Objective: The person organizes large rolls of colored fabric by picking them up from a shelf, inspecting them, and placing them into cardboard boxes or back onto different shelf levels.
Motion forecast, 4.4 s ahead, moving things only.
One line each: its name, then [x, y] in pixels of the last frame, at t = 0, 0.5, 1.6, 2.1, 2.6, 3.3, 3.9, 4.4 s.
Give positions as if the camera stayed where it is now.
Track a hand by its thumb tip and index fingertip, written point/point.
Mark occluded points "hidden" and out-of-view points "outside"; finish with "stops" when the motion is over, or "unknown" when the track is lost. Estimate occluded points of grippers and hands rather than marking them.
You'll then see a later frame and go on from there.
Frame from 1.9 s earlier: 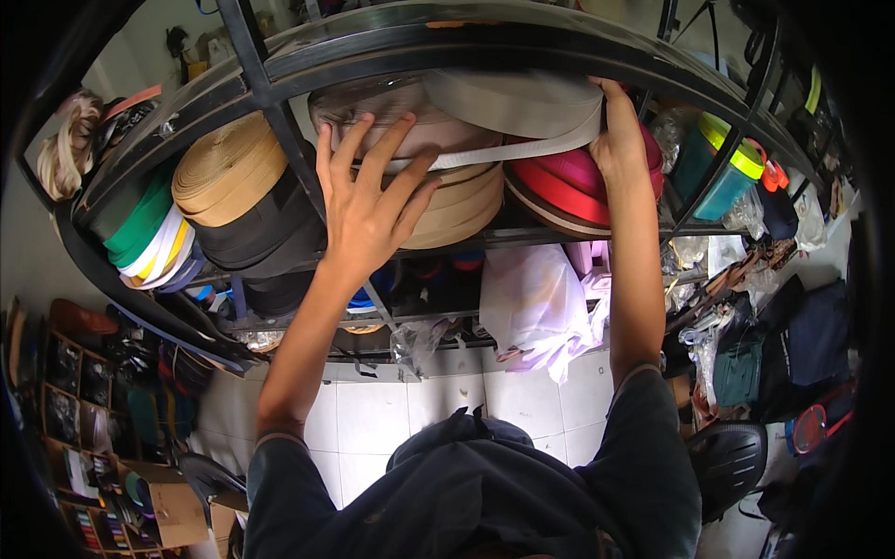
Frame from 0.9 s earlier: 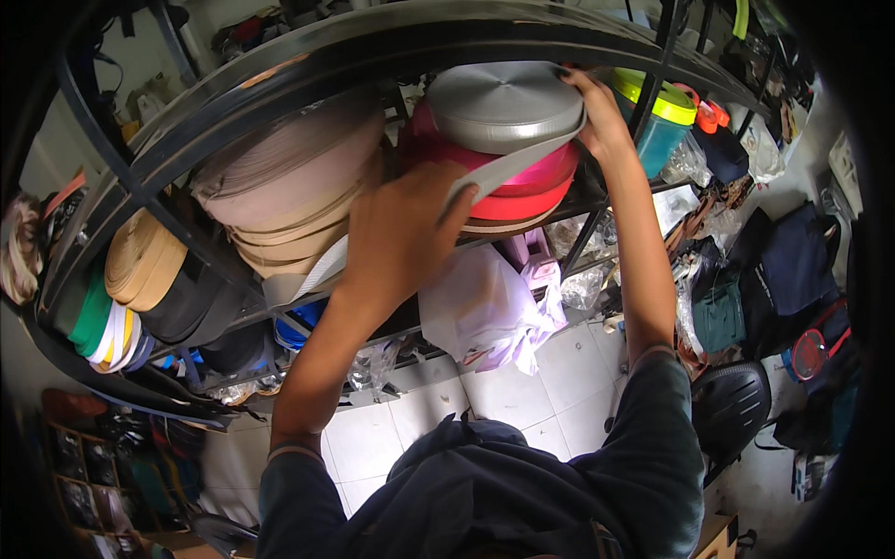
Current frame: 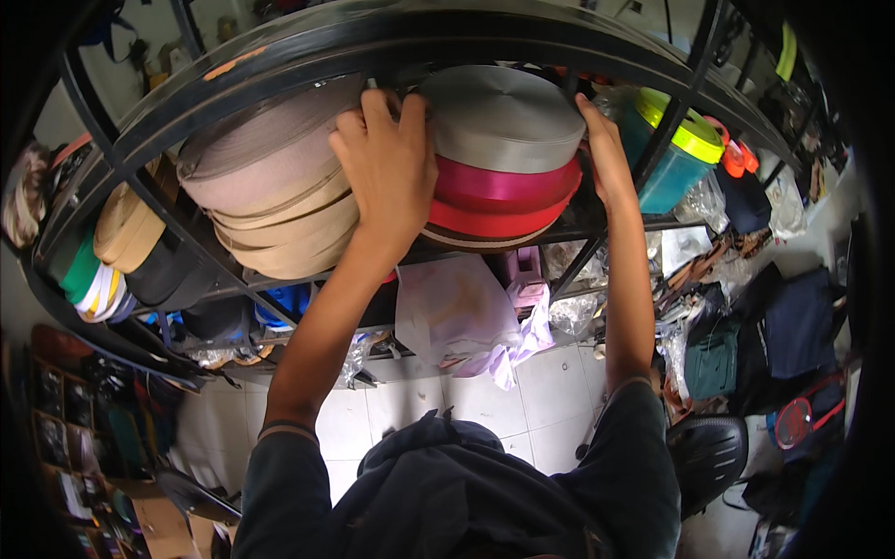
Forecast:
left hand: [424, 119]/[417, 104] [416, 147]/[425, 116] [395, 97]/[403, 60] [419, 58]/[419, 53] [406, 94]/[406, 71] [437, 181]/[416, 134] [161, 256]/[106, 221] [139, 249]/[121, 207]
right hand: [581, 97]/[567, 100] [579, 105]/[561, 98] [577, 111]/[571, 102] [580, 111]/[571, 103] [558, 150]/[586, 96] [562, 161]/[601, 118] [358, 265]/[362, 224] [185, 301]/[165, 257]

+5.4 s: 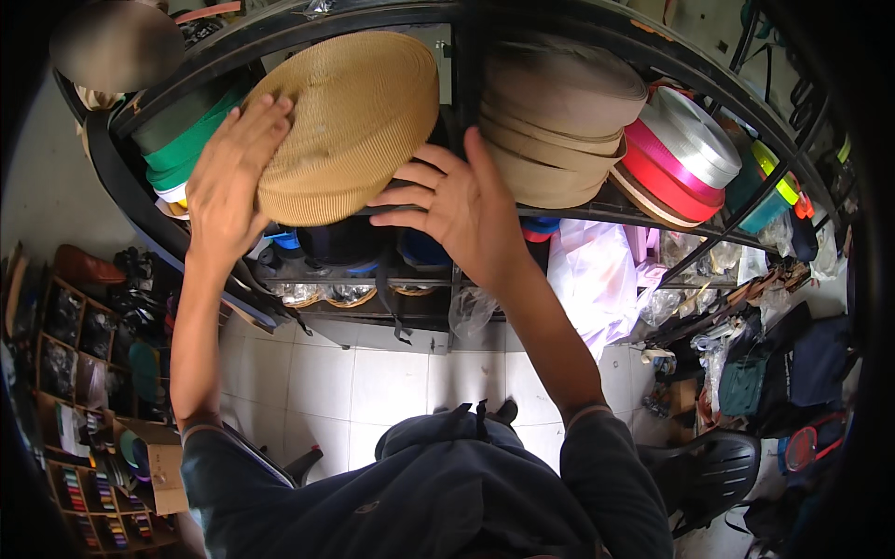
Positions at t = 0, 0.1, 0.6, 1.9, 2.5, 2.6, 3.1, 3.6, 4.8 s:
golden-tan webbing roll: [340, 126] [362, 160] [465, 231] [428, 352] [433, 323] [438, 320] [420, 263] [449, 272] [544, 270]
left hand: [286, 165]/[287, 121] [305, 193]/[310, 169] [401, 277]/[326, 235] [409, 367]/[420, 322] [428, 321]/[433, 259] [424, 323]/[416, 260] [388, 266]/[361, 240] [431, 312]/[383, 291] [490, 311]/[444, 255]
right hand: [465, 132]/[394, 145] [485, 122]/[408, 129] [549, 242]/[518, 213] [463, 325]/[467, 322] [456, 335]/[472, 290] [465, 330]/[480, 286] [509, 297]/[485, 275] [498, 274]/[489, 256] [593, 283]/[572, 259]

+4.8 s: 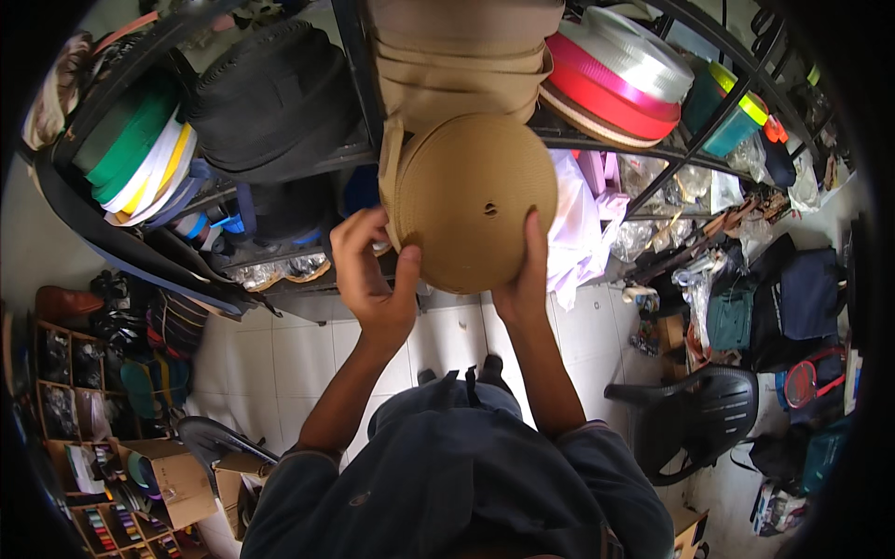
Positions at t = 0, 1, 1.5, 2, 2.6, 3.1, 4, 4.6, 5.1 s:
golden-tan webbing roll: [475, 203] [548, 43] [499, 6] outside outside outside outside hidden hidden
left hand: [413, 253]/[355, 200] [517, 110]/[430, 6] [478, 29]/outside outside [521, 54]/outside [612, 92]/[589, 53] [395, 363]/[395, 364] outside/[334, 541] outside
right hand: [538, 213]/[514, 191] [632, 64]/[612, 28] [556, 43]/outside outside [652, 90]/[675, 67] [686, 87]/[691, 72] [467, 285]/[454, 259] [306, 478]/[286, 472] [262, 541]/[253, 540]

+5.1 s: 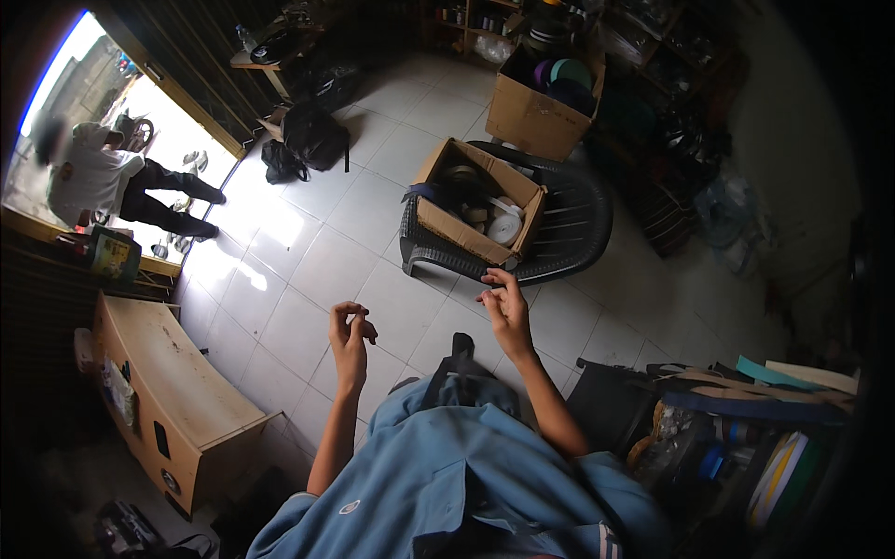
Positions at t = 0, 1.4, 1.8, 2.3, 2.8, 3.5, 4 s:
mint-green webbing rolls: [571, 73] [571, 73] [571, 73] [571, 73] [571, 73] [573, 77] [569, 104]
left hand: [359, 312]/[360, 310] [283, 114]/[283, 114] [325, 68]/[324, 66] [374, 30]/[376, 32] [458, 15]/[462, 21] [548, 5]/[551, 15] [565, 18]/[565, 25]
right hand: [486, 294]/[489, 272] [324, 102]/[329, 98] [360, 59]/[364, 58] [405, 59]/[412, 59] [485, 65]/[492, 67] [571, 71]/[580, 79] [566, 90]/[581, 100]

